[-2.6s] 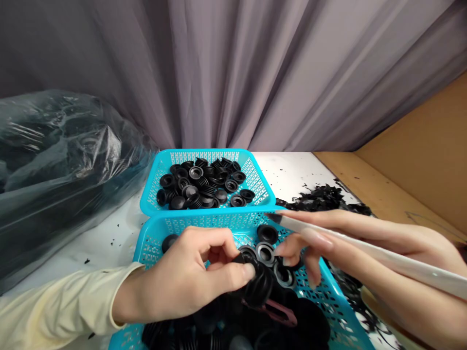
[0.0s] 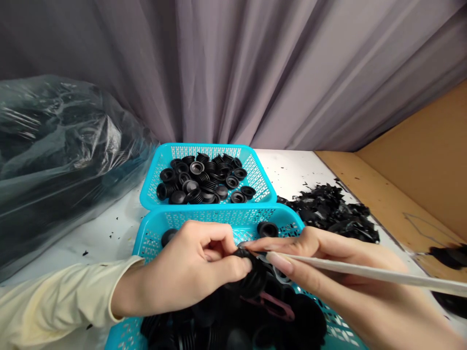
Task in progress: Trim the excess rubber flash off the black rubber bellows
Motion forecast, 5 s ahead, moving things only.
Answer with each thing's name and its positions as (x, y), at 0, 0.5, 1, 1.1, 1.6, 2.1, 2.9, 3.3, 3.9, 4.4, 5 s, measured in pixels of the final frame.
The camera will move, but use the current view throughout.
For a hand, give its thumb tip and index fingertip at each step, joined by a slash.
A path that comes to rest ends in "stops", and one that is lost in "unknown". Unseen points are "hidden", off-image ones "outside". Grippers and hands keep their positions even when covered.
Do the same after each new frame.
black rubber bellows: (250, 272) (249, 272) (248, 273) (249, 273) (248, 274) (249, 264) (252, 250) (254, 247) (248, 244) (243, 246) (248, 248)
white-wrapped trimming knife: (365, 271) (361, 279) (361, 297) (361, 291) (361, 289) (385, 270) (406, 296) (410, 274) (396, 273) (363, 248) (370, 244)
left hand: (250, 261)/(222, 266) (248, 263)/(220, 268) (247, 261)/(221, 268) (247, 261)/(221, 268) (248, 263)/(221, 268) (250, 258)/(226, 263) (249, 248)/(246, 240) (254, 250)/(248, 234) (239, 256)/(245, 231) (223, 249)/(248, 244) (253, 266)/(256, 233)
right hand: (270, 257)/(280, 282) (266, 257)/(262, 275) (264, 259)/(254, 269) (267, 256)/(257, 271) (264, 260)/(255, 273) (284, 250)/(292, 269) (295, 261)/(296, 278) (303, 248)/(299, 250) (282, 267)/(283, 276) (266, 260)/(270, 269) (274, 251)/(279, 268)

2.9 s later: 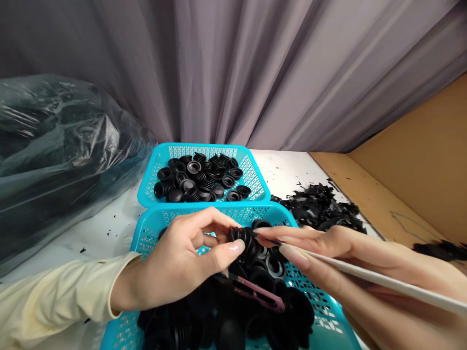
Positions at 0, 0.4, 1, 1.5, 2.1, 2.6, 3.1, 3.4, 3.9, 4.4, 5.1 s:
black rubber bellows: (244, 244) (246, 241) (241, 239) (235, 241) (241, 243) (240, 246) (235, 243) (234, 233) (239, 241) (243, 266) (242, 272)
white-wrapped trimming knife: (372, 278) (377, 259) (366, 259) (341, 239) (347, 235) (347, 231) (371, 247) (282, 309) (379, 303) (365, 277) (355, 286)
left hand: (241, 242)/(239, 235) (246, 244)/(241, 230) (232, 251)/(238, 226) (217, 244)/(241, 239) (245, 259)/(248, 229) (260, 270)/(248, 222) (248, 249)/(247, 220) (249, 244)/(248, 211) (246, 251)/(256, 217) (249, 266)/(268, 258) (243, 261)/(223, 285)
right hand: (281, 251)/(282, 268) (289, 240)/(286, 242) (270, 258)/(272, 267) (256, 253)/(260, 261) (264, 244)/(268, 259) (265, 242)/(271, 260) (287, 227)/(268, 237) (254, 299)/(257, 302) (290, 271)/(259, 235) (297, 272)/(292, 267) (269, 269)/(301, 304)

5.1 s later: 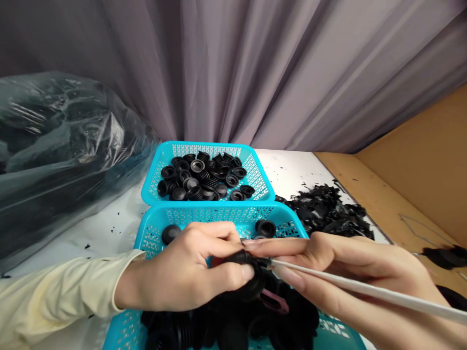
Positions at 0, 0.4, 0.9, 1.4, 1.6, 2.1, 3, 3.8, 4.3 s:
white-wrapped trimming knife: (369, 290) (369, 292) (338, 308) (369, 287) (365, 292) (362, 292) (361, 285) (362, 286) (354, 303)
left hand: (248, 261)/(228, 284) (246, 264)/(228, 288) (243, 252)/(228, 278) (247, 260)/(249, 283) (246, 263)/(242, 285) (244, 261)/(230, 289) (245, 261)/(245, 285) (246, 260)/(232, 284) (240, 257)/(224, 281)
right hand: (276, 270)/(309, 307) (277, 268)/(303, 306) (269, 271)/(260, 281) (280, 260)/(286, 283) (276, 266)/(296, 303) (273, 266)/(293, 302) (272, 254)/(277, 276) (273, 265)/(301, 302) (268, 268)/(266, 282)

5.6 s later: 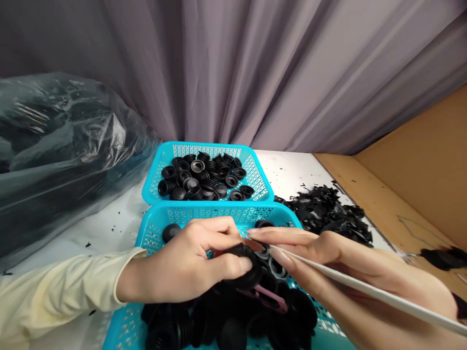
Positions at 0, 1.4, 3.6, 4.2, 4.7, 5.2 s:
black rubber bellows: (244, 264) (240, 260) (247, 248) (244, 253) (236, 254) (233, 254)
white-wrapped trimming knife: (365, 288) (359, 278) (380, 282) (371, 282) (365, 283) (355, 283)
left hand: (248, 258)/(245, 282) (244, 252)/(222, 275) (251, 252)/(256, 234) (243, 257)/(242, 244) (234, 248)/(232, 251) (230, 250)/(230, 256)
right hand: (278, 250)/(281, 273) (277, 261)/(289, 287) (300, 252)/(291, 256) unknown

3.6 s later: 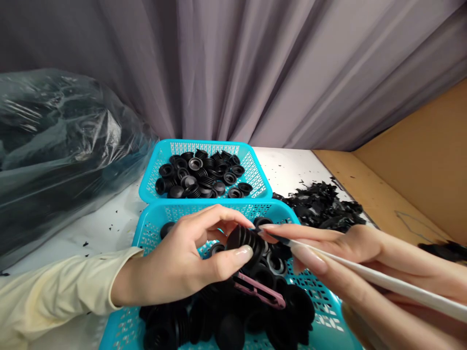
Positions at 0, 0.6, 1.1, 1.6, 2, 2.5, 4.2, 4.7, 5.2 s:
black rubber bellows: (245, 246) (242, 251) (233, 252) (231, 252) (230, 250) (228, 252) (220, 264) (218, 266) (218, 267)
white-wrapped trimming knife: (379, 278) (371, 279) (364, 279) (354, 280) (343, 299) (359, 271) hidden (336, 273) (327, 287)
pink thread snips: (254, 288) (254, 288) (254, 288) (254, 288) (254, 288) (254, 288) hidden (285, 268) (270, 273)
left hand: (249, 250)/(253, 232) (241, 255)/(239, 242) (232, 246)/(230, 249) (228, 248)/(228, 254) (227, 243)/(227, 249) (226, 249)/(224, 257) (227, 256)/(237, 261) (230, 258)/(236, 266) (229, 257)/(235, 270)

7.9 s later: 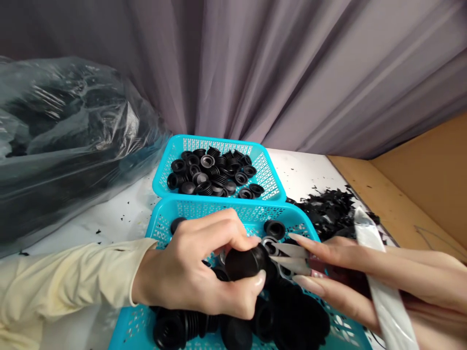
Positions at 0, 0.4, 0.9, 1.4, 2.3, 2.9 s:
black rubber bellows: (247, 263) (270, 257) (275, 257) (281, 261) (281, 261) (274, 256)
white-wrapped trimming knife: (384, 287) (418, 306) (428, 316) (442, 289) (437, 259) (436, 260)
pink thread snips: (312, 262) (341, 259) (334, 255) (328, 241) (333, 234) (326, 234)
left hand: (255, 267)/(248, 263) (271, 272)/(275, 244) (274, 269)/(275, 242) (280, 279)/(279, 249) (268, 270)/(276, 255) (268, 261)/(271, 251)
right hand: (304, 285)/(303, 247) (294, 277)/(294, 265) (285, 279)/(302, 274) (294, 244)/(318, 265) (298, 247)/(317, 260) (292, 246)/(317, 261)

